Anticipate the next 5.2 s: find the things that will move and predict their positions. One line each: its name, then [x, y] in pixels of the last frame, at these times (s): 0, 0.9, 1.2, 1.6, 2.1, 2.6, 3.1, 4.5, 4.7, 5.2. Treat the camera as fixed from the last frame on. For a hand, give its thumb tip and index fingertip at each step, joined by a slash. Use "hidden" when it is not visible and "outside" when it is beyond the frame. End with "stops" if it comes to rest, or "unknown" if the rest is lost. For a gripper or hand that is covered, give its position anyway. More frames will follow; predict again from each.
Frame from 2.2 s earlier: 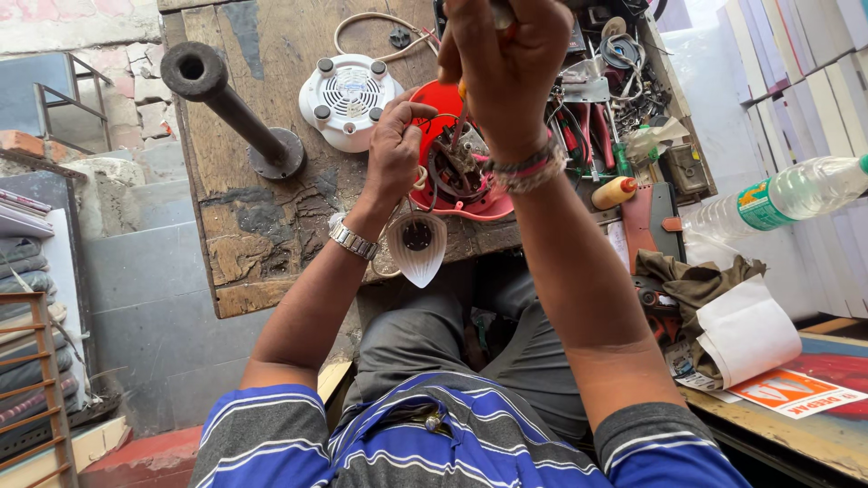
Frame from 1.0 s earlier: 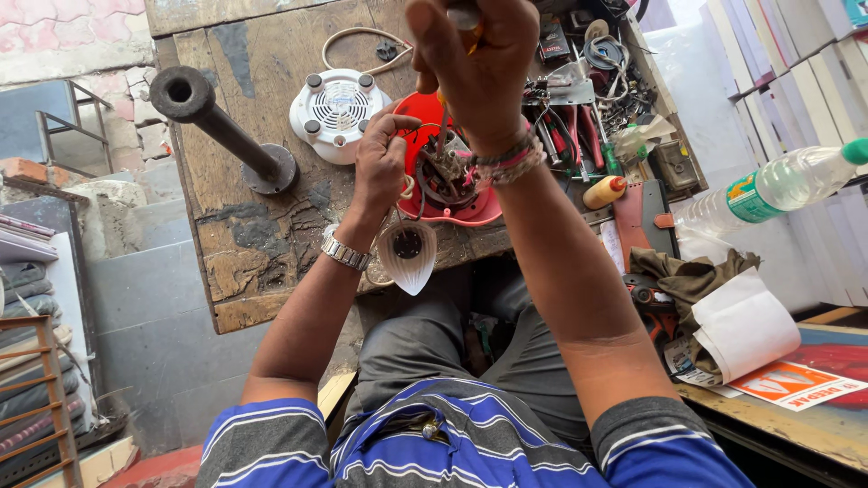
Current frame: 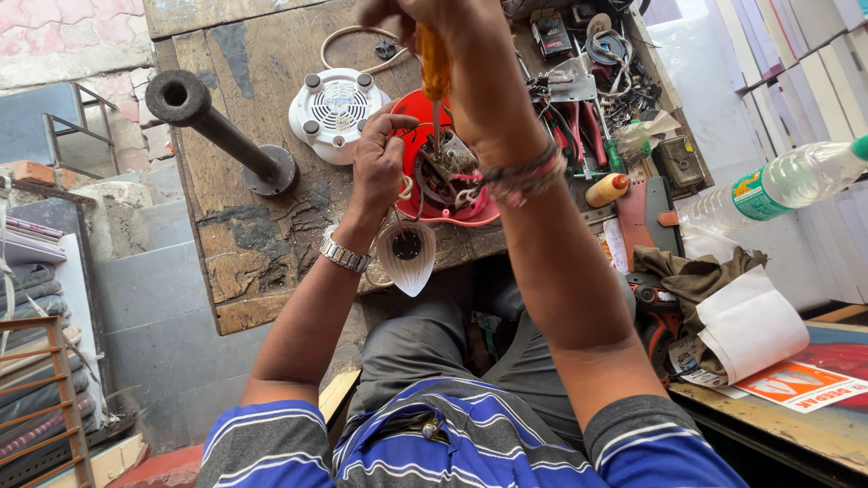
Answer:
orange-handled screwdriver: [434, 84] [437, 84] [440, 84] [506, 119] [569, 102] hidden hidden hidden hidden hidden
left hand: [397, 142]/[416, 126] [395, 140]/[414, 125] [394, 141]/[413, 125] [394, 141]/[413, 125] [390, 142]/[410, 127] [394, 142]/[405, 124] [433, 159]/[425, 161] stops
right hand: outside/[412, 7] outside/[410, 1] [428, 4]/[418, 15] [548, 48]/[541, 40] [587, 84]/[600, 82] [513, 183]/[518, 174] [495, 188]/[502, 175] [498, 185]/[508, 181] stops

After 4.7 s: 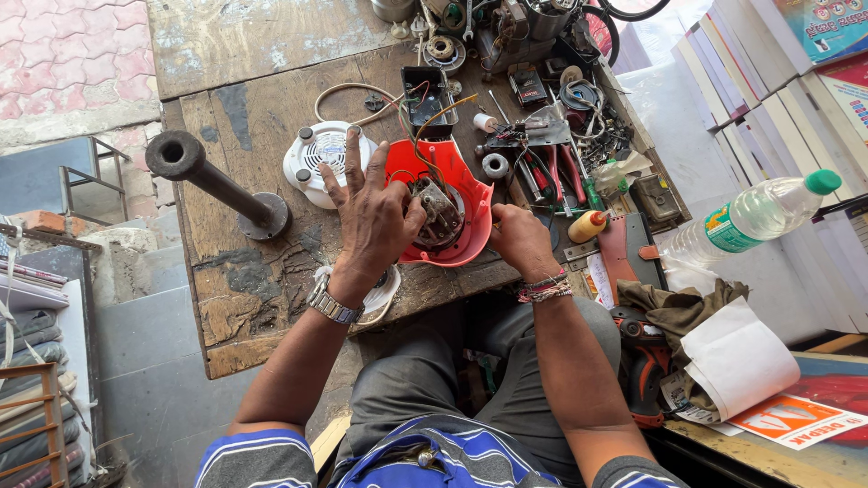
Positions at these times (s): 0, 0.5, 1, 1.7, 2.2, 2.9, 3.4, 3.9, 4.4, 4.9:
knotted cream power cord with green lead: [385, 305] [385, 305] [385, 305] hidden hidden [379, 237] stops
left hand: [418, 200]/[402, 212] [417, 204]/[405, 207] [419, 204]/[406, 207] [417, 201]/[407, 203] [415, 200]/[403, 202] [397, 194]/[395, 195] [339, 185]/[350, 187] [301, 195]/[313, 192] [305, 214]/[315, 208] [314, 210]/[322, 210]

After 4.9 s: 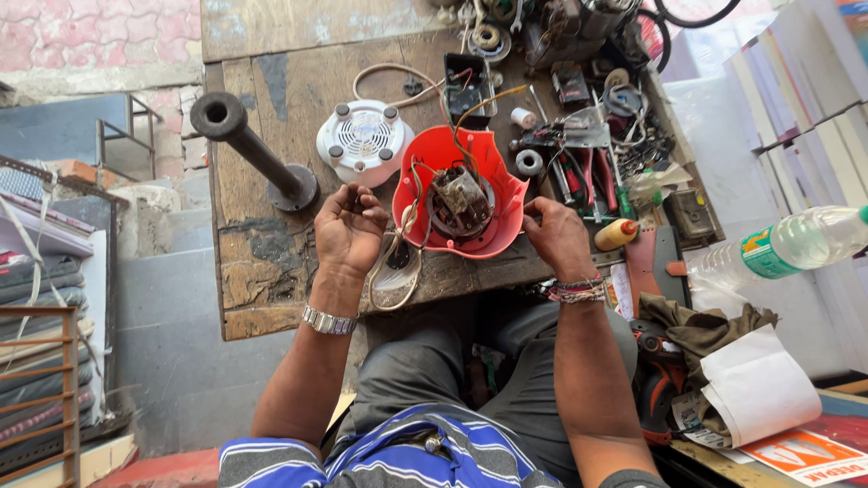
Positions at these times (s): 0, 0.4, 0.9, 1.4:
knotted cream power cord with green lead: [408, 217] [408, 217] [414, 274] [401, 220]
left hand: [343, 188]/[351, 188] [346, 187]/[354, 187] [419, 209]/[408, 193] [346, 186]/[359, 194]

